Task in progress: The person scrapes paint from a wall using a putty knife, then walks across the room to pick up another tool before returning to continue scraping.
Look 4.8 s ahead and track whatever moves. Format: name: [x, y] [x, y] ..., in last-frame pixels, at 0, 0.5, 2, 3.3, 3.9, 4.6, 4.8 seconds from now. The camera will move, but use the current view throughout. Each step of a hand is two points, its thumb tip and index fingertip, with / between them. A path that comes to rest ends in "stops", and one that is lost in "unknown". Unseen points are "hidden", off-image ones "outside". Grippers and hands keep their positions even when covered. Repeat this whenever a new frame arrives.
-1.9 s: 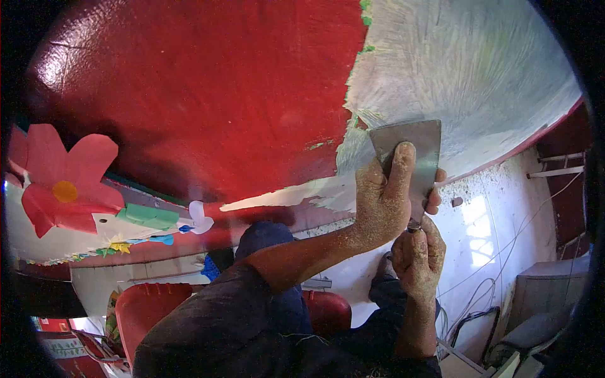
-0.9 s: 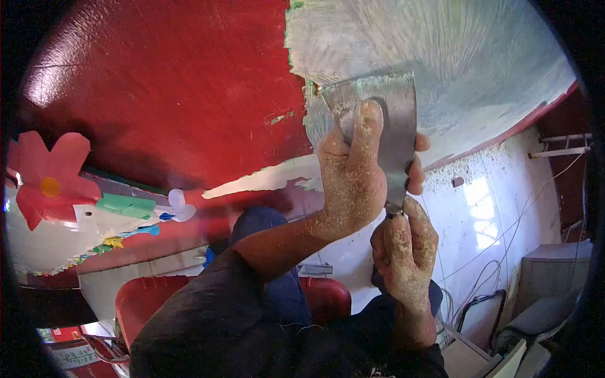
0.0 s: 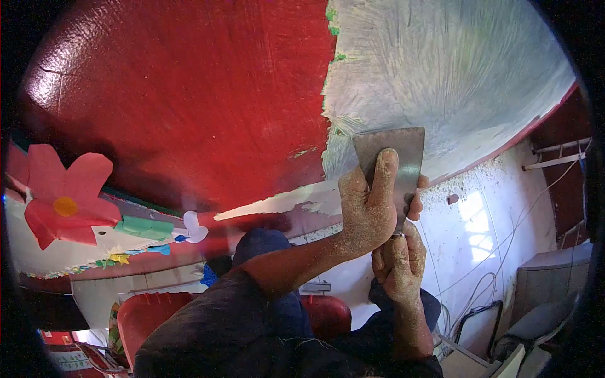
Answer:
metal putty knife with yellowish handle: [397, 180] [387, 179] [390, 170] [400, 176] [383, 181] [380, 188] [377, 186]
left hand: [390, 149]/[407, 163] [376, 140]/[401, 160] [384, 130]/[404, 150] [396, 144]/[411, 161] [382, 149]/[394, 163] [382, 153]/[395, 170] [380, 157]/[390, 173]
right hand: [398, 240]/[388, 231] [392, 236]/[381, 220] [390, 235]/[378, 216] [397, 238]/[385, 223] [376, 234]/[369, 231] [374, 234]/[373, 219] [372, 234]/[380, 201]

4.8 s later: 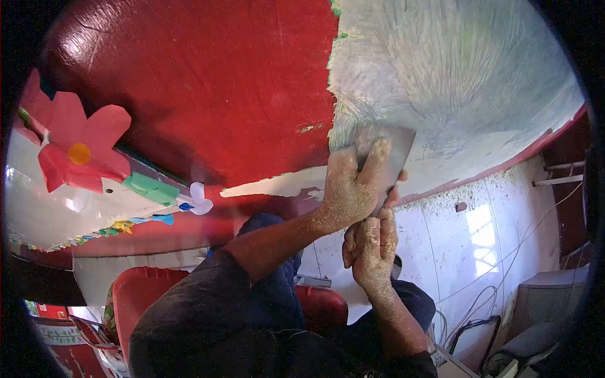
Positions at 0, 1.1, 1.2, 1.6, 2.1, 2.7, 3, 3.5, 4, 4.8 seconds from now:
metal putty knife with yellowish handle: [382, 172] [377, 160] [377, 165] [392, 173] [387, 271] [350, 315] [405, 282] [450, 279] [477, 340] [473, 329]
left hand: [386, 141]/[396, 159] [377, 123]/[393, 149] [378, 132]/[391, 155] [387, 172]/[379, 161] [349, 301]/[350, 288] [317, 257]/[308, 248] [323, 251]/[314, 244] [337, 265]/[329, 256] [348, 327]/[351, 322] [402, 312]/[397, 295]
right hand: [373, 219]/[384, 190] [362, 227]/[382, 191] [363, 228]/[388, 192] [382, 217]/[380, 204] [387, 289]/[394, 274] [359, 320]/[359, 315] [394, 306]/[398, 298] [452, 310]/[452, 293] [464, 370]/[469, 362] [455, 353]/[462, 346]

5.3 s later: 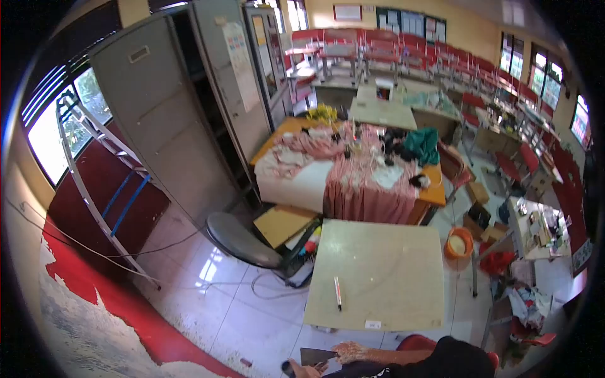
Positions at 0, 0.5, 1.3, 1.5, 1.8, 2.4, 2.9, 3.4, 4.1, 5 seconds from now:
metal putty knife with yellowish handle: [321, 356] [254, 351] [264, 343] [250, 344] [238, 361] [252, 376] outside outside [260, 377] [210, 349]
red chair with metal frame: [418, 348] [418, 348] [418, 348] [418, 348] [418, 348] [413, 363] [399, 372] [394, 367] [367, 377] [301, 344]
left hand: [292, 354]/[313, 354] [251, 340]/[263, 344] [264, 337]/[271, 341] [255, 343]/[257, 349] [250, 363]/[246, 366] [298, 357]/[294, 360] outside outside [263, 377]/outside [211, 348]/[208, 352]
right hand: [337, 359]/[333, 354] [256, 365]/[259, 354] [383, 361]/[386, 364] [369, 334]/[371, 334] [358, 338]/[360, 337] [376, 351]/[378, 351] [367, 349]/[368, 350] [363, 357]/[366, 358] [330, 369]/[333, 370] [255, 338]/[260, 340]

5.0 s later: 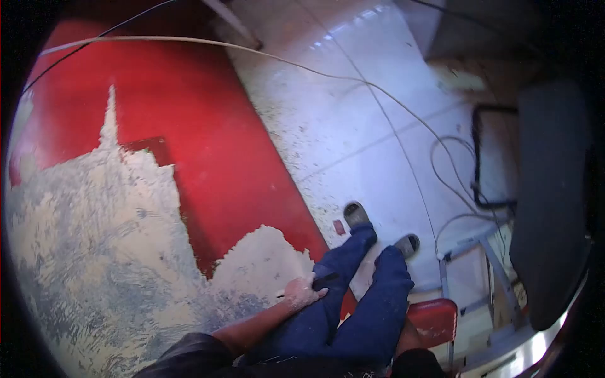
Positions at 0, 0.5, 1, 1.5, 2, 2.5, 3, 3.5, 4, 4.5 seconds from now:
metal putty knife with yellowish handle: [321, 282] [264, 213] [244, 202] [261, 219] [281, 247] [253, 188] [282, 274] [263, 267] [259, 254] [250, 258]
red chair with metal frame: [428, 323] [429, 281] [415, 253] [350, 262] stops
left hand: [327, 290]/[313, 279] [272, 223]/[262, 219] [246, 209]/[241, 207] [263, 226]/[258, 229] [286, 252]/[282, 257] [249, 193]/[268, 193] [281, 274]/[293, 268] [259, 269]/[269, 257] [243, 252]/[255, 242] [240, 255]/[251, 250]
right hand: [394, 272]/[397, 271] [352, 224]/[357, 224] [307, 192]/[315, 191] [369, 156]/[381, 156] [318, 222]/[325, 222] [276, 204]/[280, 202] [315, 248]/[321, 239] [282, 268]/[281, 262] [263, 259]/[268, 266] [261, 264]/[267, 270]

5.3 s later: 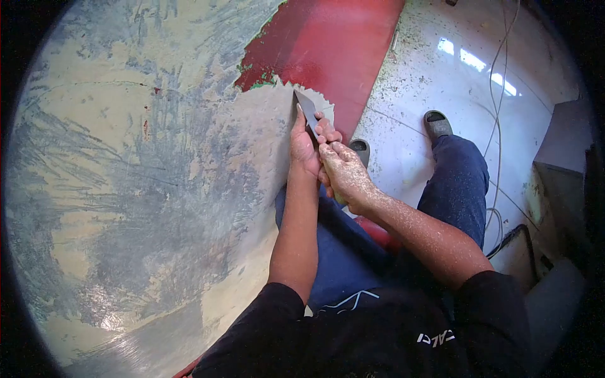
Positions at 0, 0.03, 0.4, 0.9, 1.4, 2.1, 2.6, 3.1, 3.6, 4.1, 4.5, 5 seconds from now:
metal putty knife with yellowish handle: [311, 121] [310, 118] [307, 120] [305, 116] [299, 119] [299, 115] [297, 114] [299, 113] [337, 116] [337, 109] [368, 116] [463, 86]
left hand: [295, 102]/[318, 111] [295, 102]/[318, 111] [289, 103]/[311, 112] [290, 101]/[312, 110] [283, 102]/[304, 110] [284, 99]/[305, 106] [284, 102]/[304, 109] [279, 98]/[300, 107] [310, 106]/[336, 110] [423, 165]/[414, 174] [388, 172]/[381, 172] [293, 224]/[294, 229]
right hand: [321, 143]/[319, 158] [320, 143]/[319, 158] [316, 145]/[315, 162] [317, 143]/[317, 161] [313, 147]/[314, 164] [314, 145]/[314, 164] [310, 148]/[310, 165] [312, 141]/[314, 160] [349, 146]/[354, 144] [346, 119]/[349, 113] [351, 120]/[357, 118] [438, 141]/[447, 110]

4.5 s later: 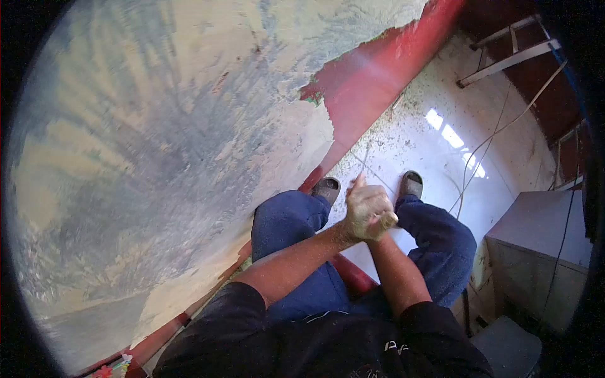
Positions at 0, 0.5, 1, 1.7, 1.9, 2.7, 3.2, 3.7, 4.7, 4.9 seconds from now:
metal putty knife with yellowish handle: [365, 163] [469, 169] [388, 217] [411, 225] [431, 209] [334, 155] [335, 151] [337, 133] [338, 126] [339, 127]
left hand: [396, 215]/[383, 213] [295, 239]/[289, 245] [298, 275]/[280, 265] [421, 264]/[416, 243] [405, 235]/[396, 216] [316, 114]/[347, 121] [336, 125]/[351, 138] [337, 117]/[352, 130] [340, 110]/[354, 126] [340, 105]/[353, 121]
right hand: [349, 161]/[354, 160] [440, 202]/[449, 182] [391, 235]/[393, 225] [412, 242]/[412, 232] [430, 227]/[425, 218] [349, 172]/[338, 184] [343, 170]/[332, 181] [343, 158]/[336, 174] [344, 152]/[336, 170] [343, 147]/[336, 165]

